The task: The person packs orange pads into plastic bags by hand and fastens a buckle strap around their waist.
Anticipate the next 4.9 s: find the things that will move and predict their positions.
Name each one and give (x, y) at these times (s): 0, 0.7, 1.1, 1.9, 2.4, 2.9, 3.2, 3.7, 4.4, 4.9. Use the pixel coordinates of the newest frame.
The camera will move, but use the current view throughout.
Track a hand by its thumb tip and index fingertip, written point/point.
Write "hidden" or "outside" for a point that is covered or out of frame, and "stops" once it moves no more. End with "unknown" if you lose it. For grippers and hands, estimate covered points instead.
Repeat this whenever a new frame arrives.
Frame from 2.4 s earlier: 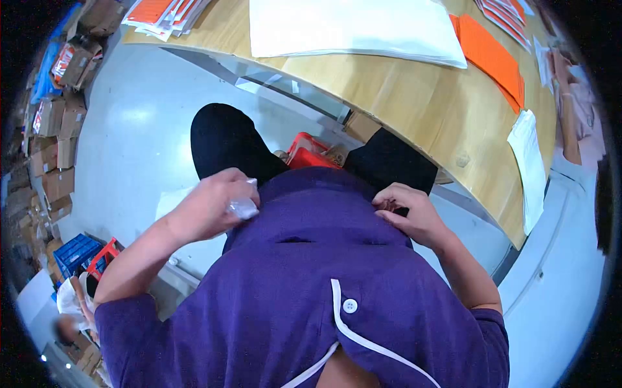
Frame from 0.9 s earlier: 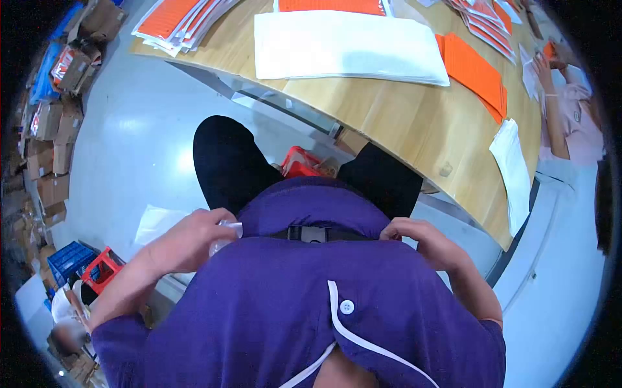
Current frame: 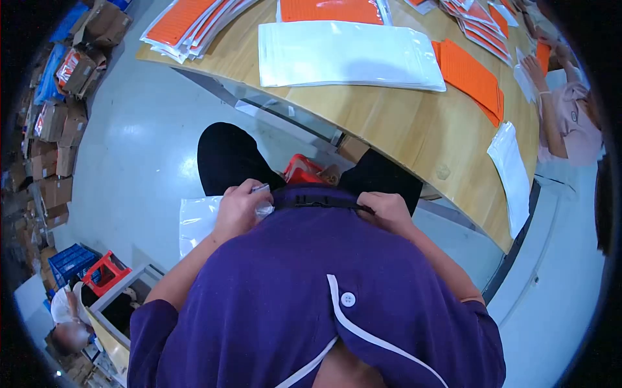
clear plastic bag with white backing: (204, 219) (215, 222) (214, 223) (216, 220) (214, 218) (197, 220) (188, 225) (174, 217) stops
left hand: (264, 213)/(266, 203) (273, 231)/(272, 221) (274, 231)/(272, 221) (275, 230)/(273, 220) (276, 228)/(274, 220) (261, 241)/(262, 236) (252, 245)/(250, 235) (227, 215)/(226, 202) stops
right hand: (360, 213)/(363, 206) (358, 230)/(366, 227) (358, 233)/(367, 226) (361, 229)/(368, 225) (362, 231)/(370, 225) (368, 242)/(374, 240) (379, 237)/(380, 237) (345, 173)/(331, 171) (339, 208)/(317, 202) (368, 221)/(342, 222)

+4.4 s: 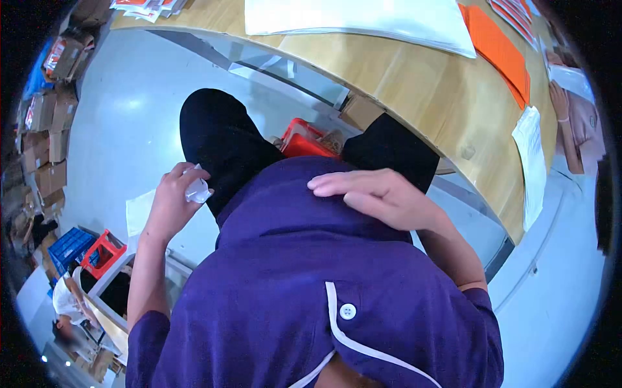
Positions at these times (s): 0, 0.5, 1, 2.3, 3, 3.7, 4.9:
clear plastic bag with white backing: (148, 206) (148, 204) (154, 194) (241, 163) (261, 145) (258, 136) (188, 151)
left hand: (206, 194)/(205, 180) (207, 194)/(207, 178) (226, 190)/(226, 173) (285, 169)/(284, 151) (332, 167)/(361, 108) (342, 164)/(376, 114) (268, 136)/(271, 76)
right hand: (345, 188)/(317, 179) (385, 211)/(351, 210) (393, 284)/(364, 292) (332, 170)/(315, 169) (355, 152)/(353, 136) (357, 153)/(345, 144) (371, 138)/(354, 139)

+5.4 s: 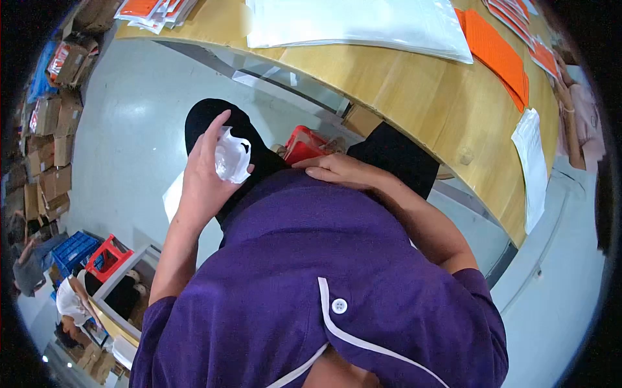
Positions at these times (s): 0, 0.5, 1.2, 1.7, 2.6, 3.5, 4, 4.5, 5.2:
clear plastic bag with white backing: (219, 156) (237, 154) (191, 178) (223, 159) (252, 119) (197, 151) (217, 141) (198, 148) (235, 111)
right hand: (311, 170)/(301, 169) (345, 197)/(319, 190) unknown

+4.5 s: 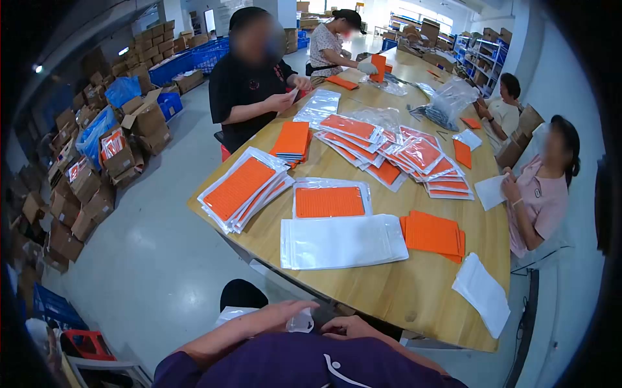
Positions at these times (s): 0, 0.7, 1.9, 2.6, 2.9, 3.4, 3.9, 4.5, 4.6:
clear plastic bag with white backing: (253, 313) (277, 301) (272, 311) (274, 268) (280, 261) (275, 261) (283, 289) (281, 297) (280, 298)
orange ribbed pad: (431, 233) (431, 233) (432, 232) (446, 233) (392, 258) (382, 282) (373, 299) (350, 301) (346, 300)
left hand: (295, 334)/(316, 305) (329, 313)/(341, 284) (309, 328)/(325, 288) (325, 284)/(321, 232) (335, 279)/(334, 224) (332, 288)/(343, 240) (331, 318)/(351, 274) (334, 321)/(345, 280) (332, 322)/(342, 284)
right hand: (326, 337)/(323, 334) (329, 309)/(325, 308) (439, 243)/(455, 240) (476, 260)/(471, 260) (446, 276)/(439, 263) (433, 285)/(422, 277) (413, 292)/(408, 292) (387, 298)/(381, 297) (383, 296)/(376, 296)

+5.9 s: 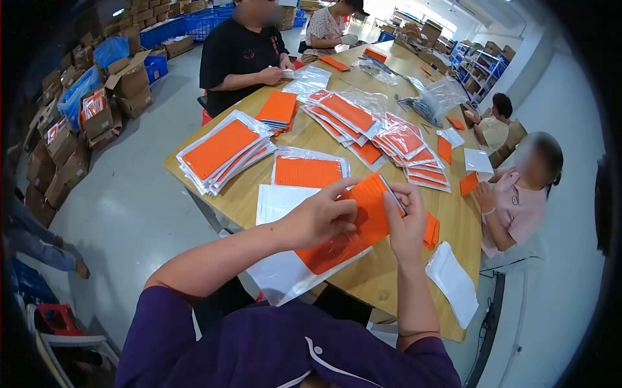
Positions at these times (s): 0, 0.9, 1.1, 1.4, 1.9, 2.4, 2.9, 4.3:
clear plastic bag with white backing: (309, 258) (312, 257) (306, 255) (295, 260) (290, 270) (291, 262) (309, 261) (293, 263)
orange ribbed pad: (348, 230) (316, 254) (309, 253) (294, 260) (288, 272) (289, 264) (306, 264) (292, 265)
left hand: (346, 230)/(343, 225) (346, 219)/(344, 211) (338, 218)/(332, 212) (326, 220)/(317, 217) (325, 231)/(320, 225) (298, 232)/(296, 233) (303, 244)/(303, 242) (278, 233)/(285, 226)
right hand: (387, 199)/(389, 186) (348, 235)/(352, 217) (346, 232)/(349, 220) (338, 233)/(339, 234) (328, 244)/(329, 241) (329, 247)/(333, 246) (326, 265)/(334, 265) (310, 255)/(314, 253)

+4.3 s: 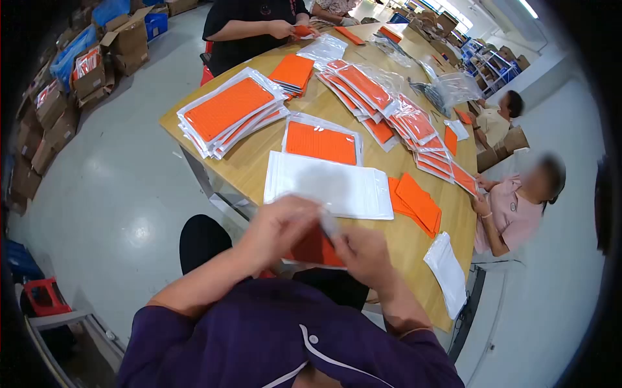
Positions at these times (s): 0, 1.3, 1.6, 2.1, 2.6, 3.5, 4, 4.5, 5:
clear plastic bag with white backing: (316, 244) (359, 141) stops
orange ribbed pad: (315, 247) (357, 139) stops
left hand: (307, 212)/(313, 204) (340, 270)/(343, 251) (328, 280)/(331, 265) (328, 285)/(337, 269) (327, 284)/(335, 268) (323, 283)/(333, 268) (323, 281)/(332, 267) (323, 283)/(322, 271) (325, 281)/(324, 269)
right hand: (335, 238)/(339, 236) (346, 263)/(328, 256) (340, 272)/(322, 265) (337, 277)/(319, 271) stops

